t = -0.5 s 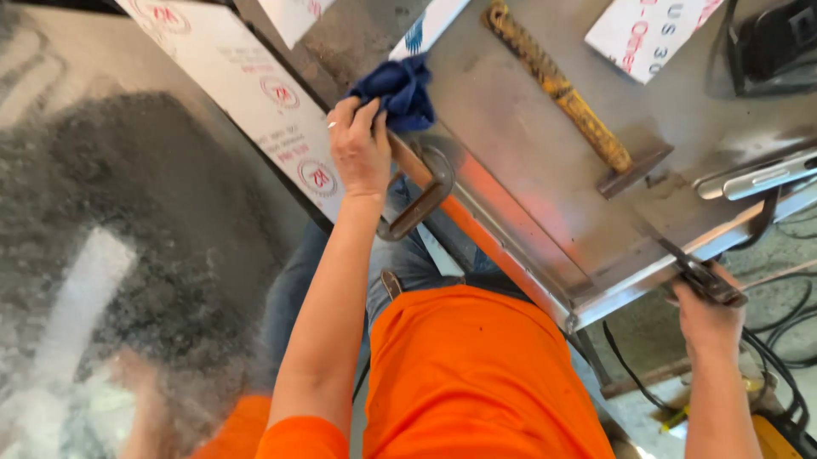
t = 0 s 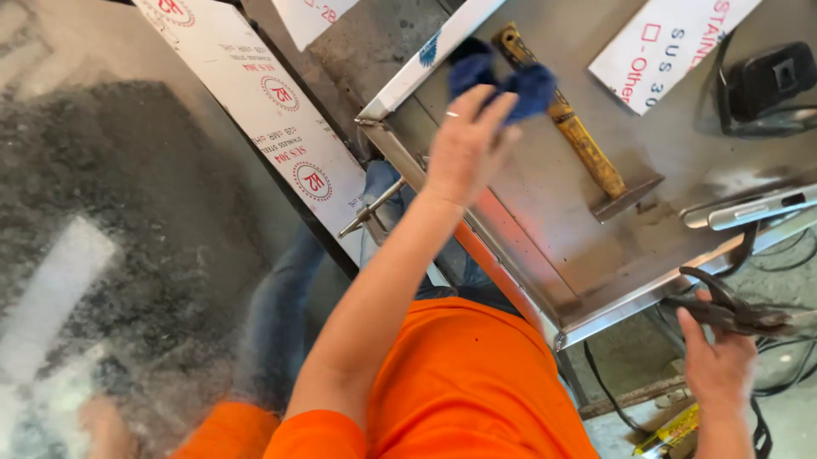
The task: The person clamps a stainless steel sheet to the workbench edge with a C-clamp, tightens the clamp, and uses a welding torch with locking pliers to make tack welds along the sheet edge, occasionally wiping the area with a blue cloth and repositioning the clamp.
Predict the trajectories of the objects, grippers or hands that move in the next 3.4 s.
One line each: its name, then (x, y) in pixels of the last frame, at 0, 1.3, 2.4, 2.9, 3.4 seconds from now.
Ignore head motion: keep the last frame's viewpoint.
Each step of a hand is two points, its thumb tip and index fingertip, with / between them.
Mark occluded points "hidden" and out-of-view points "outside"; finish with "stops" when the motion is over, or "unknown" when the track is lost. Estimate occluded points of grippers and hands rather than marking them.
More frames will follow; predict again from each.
black welding electrode holder with rod: (734, 315) (519, 195) stops
left hand: (506, 130)/(505, 98) (482, 224)/(501, 199) (484, 218)/(503, 196) stops
right hand: (680, 314)/(698, 303) (548, 231)/(537, 196) stops

